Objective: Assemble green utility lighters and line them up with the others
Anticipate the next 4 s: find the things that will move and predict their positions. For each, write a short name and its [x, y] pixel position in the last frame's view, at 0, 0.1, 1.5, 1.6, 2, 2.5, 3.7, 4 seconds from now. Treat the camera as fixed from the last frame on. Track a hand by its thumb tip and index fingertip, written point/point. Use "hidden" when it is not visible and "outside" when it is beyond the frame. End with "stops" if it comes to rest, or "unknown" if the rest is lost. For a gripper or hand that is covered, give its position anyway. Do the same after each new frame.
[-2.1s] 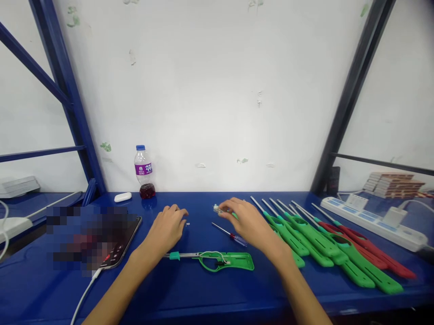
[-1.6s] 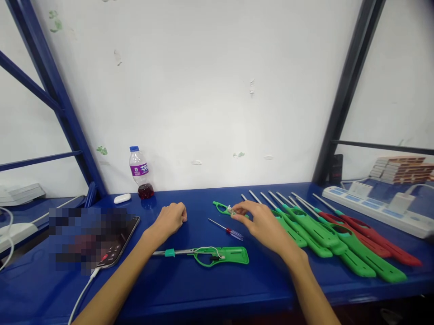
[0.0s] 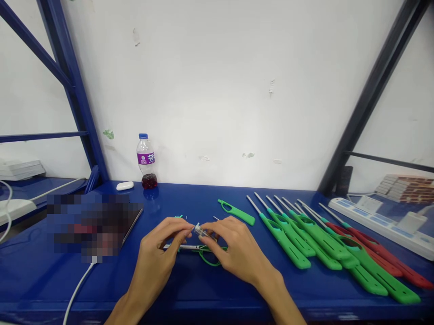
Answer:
clear fuel tank with white valve: [203, 232] [202, 232] [200, 238] [205, 234] [244, 216] [230, 237] stops
left hand: [188, 229]/[194, 231] [188, 229]/[195, 231] [182, 232]/[188, 241] [188, 232]/[194, 231] [200, 245]/[208, 243] [203, 248]/[209, 251] [195, 244]/[201, 254] [196, 243]/[201, 251]
right hand: [202, 238]/[197, 233] [201, 239]/[197, 234] [200, 248]/[194, 250] [207, 239]/[201, 238] [240, 221]/[243, 229] [227, 252]/[226, 251] [224, 245]/[228, 255] [217, 246]/[229, 252]

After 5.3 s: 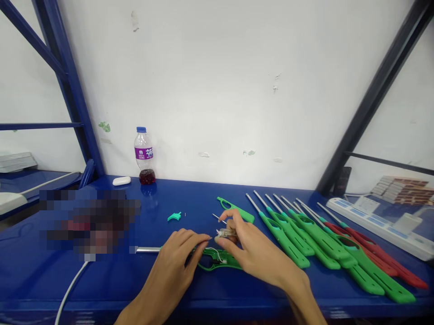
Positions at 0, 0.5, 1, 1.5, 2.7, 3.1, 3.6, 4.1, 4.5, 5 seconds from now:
clear fuel tank with white valve: [227, 234] [225, 239] [221, 240] [221, 236] [215, 240] [218, 236] [217, 240] [217, 241] [230, 240] [232, 244]
left hand: [204, 241]/[212, 240] [205, 241]/[212, 240] [204, 244]/[213, 243] [201, 242]/[210, 241] [201, 241]/[209, 244] [200, 240]/[206, 241] [199, 242]/[209, 244] [201, 243]/[211, 245] [182, 246]/[188, 244] [181, 247]/[188, 252]
right hand: [219, 239]/[218, 228] [218, 239]/[222, 244] [218, 242]/[223, 246] [214, 240]/[209, 240] [215, 242]/[207, 242] [215, 239]/[209, 238] [214, 245]/[209, 242] [214, 246]/[210, 245] [221, 247]/[216, 242] [226, 250]/[220, 249]

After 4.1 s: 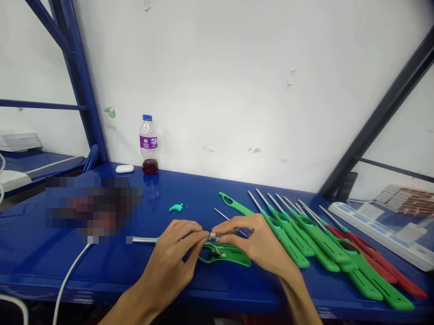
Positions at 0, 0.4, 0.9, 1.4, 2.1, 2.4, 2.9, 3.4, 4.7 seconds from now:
clear fuel tank with white valve: [219, 236] [231, 236] [233, 240] [234, 236] [235, 243] [235, 243] [236, 243] [236, 243] [233, 239]
left hand: [202, 236]/[212, 239] [182, 238]/[188, 237] [181, 239]/[187, 244] [181, 236]/[188, 243] [183, 235]/[188, 242] [184, 234]/[188, 243] [182, 238]/[188, 247] [183, 241]/[187, 254] [192, 249]/[206, 239]
right hand: [215, 241]/[212, 239] [222, 242]/[217, 236] [226, 245]/[220, 244] [227, 240]/[222, 238] [230, 250]/[228, 245] [230, 250]/[228, 245] [230, 250]/[228, 245] [230, 249]/[228, 245] [227, 243]/[225, 243]

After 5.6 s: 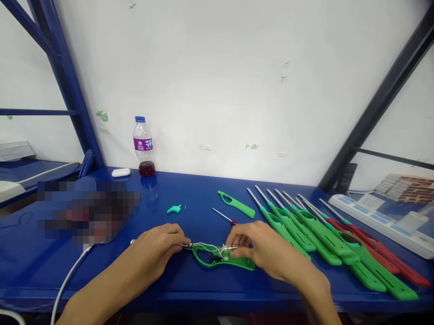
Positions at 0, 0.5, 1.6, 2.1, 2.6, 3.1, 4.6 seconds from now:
left hand: [179, 241]/[191, 249] [182, 241]/[193, 251] [191, 244]/[193, 256] [191, 243]/[206, 250] [192, 243]/[208, 250] stops
right hand: [232, 255]/[228, 255] [233, 255]/[228, 253] [234, 246]/[228, 248] [237, 246]/[229, 251] [237, 250]/[228, 252] [237, 255]/[229, 251] [235, 249]/[223, 246]

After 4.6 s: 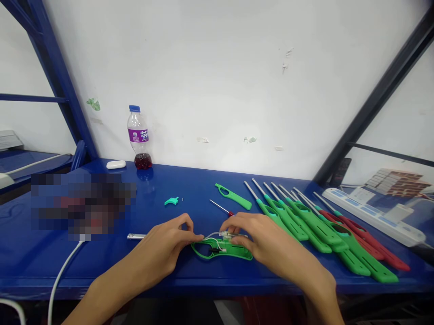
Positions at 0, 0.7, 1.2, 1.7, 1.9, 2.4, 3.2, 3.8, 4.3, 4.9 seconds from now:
clear fuel tank with white valve: [230, 237] [226, 239] [223, 235] [223, 232] [221, 230] [221, 232] [223, 232] [235, 237] stops
left hand: [187, 235]/[207, 240] [189, 235]/[204, 243] [190, 234]/[203, 243] [189, 234]/[203, 244] [190, 234]/[203, 243] [189, 235]/[200, 245] [195, 232]/[200, 238] stops
right hand: [231, 239]/[220, 236] [236, 236]/[208, 239] [220, 233]/[211, 241] [217, 236]/[214, 242] [216, 236]/[212, 239] [218, 233]/[214, 241] [219, 235]/[213, 242] [232, 242]/[222, 235] [233, 247]/[224, 241] [231, 244]/[225, 246]

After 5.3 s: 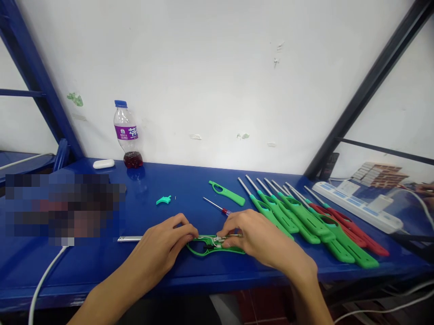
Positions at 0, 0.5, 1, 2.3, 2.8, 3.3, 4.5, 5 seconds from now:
left hand: [190, 230]/[197, 240] [190, 232]/[198, 238] [191, 232]/[197, 241] [191, 232]/[197, 239] [191, 231]/[198, 240] [191, 231]/[198, 240] [182, 240]/[199, 239] unknown
right hand: [225, 242]/[219, 244] [225, 244]/[217, 241] [223, 245]/[216, 245] [242, 240]/[212, 239] [236, 239]/[211, 240] [232, 242]/[214, 242] [235, 242]/[218, 235] unknown

